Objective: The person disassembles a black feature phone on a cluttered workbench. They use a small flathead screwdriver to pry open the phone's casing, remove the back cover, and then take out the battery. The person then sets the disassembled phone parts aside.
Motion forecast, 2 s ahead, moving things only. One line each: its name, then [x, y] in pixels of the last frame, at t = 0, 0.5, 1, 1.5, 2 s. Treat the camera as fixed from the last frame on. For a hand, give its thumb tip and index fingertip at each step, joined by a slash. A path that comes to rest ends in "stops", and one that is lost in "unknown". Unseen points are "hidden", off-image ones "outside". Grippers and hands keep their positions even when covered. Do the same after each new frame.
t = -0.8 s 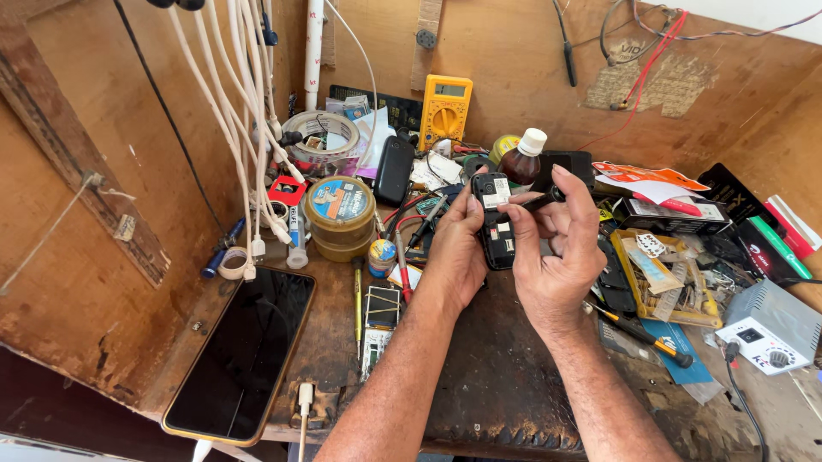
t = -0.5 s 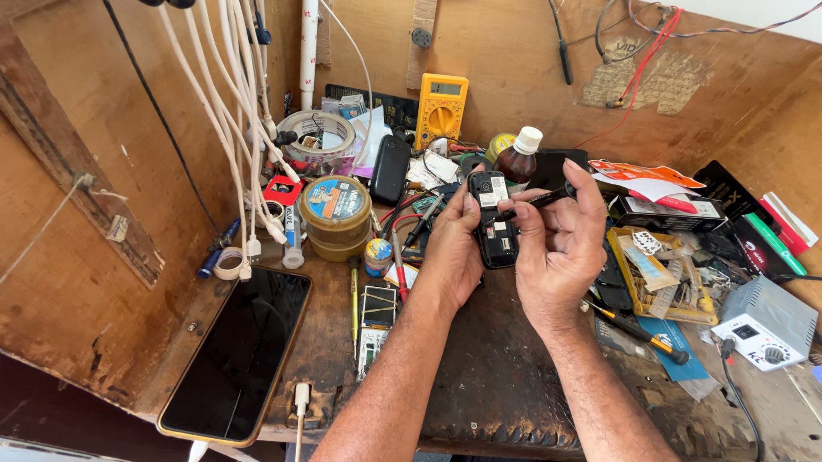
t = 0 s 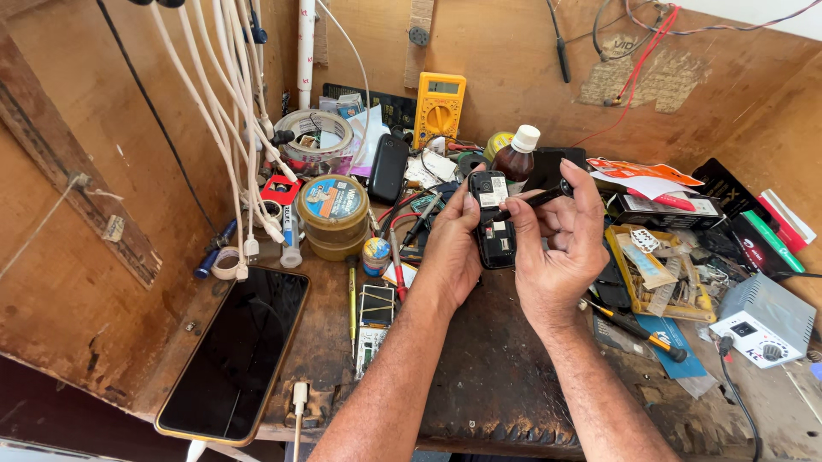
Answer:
small black screwdriver: [538, 200] [533, 192] [528, 187] [528, 187] [535, 191]
right hand: [518, 201]/[565, 166] [522, 196]/[563, 157] [503, 196]/[554, 148] [499, 199]/[556, 155] [507, 202]/[563, 148]

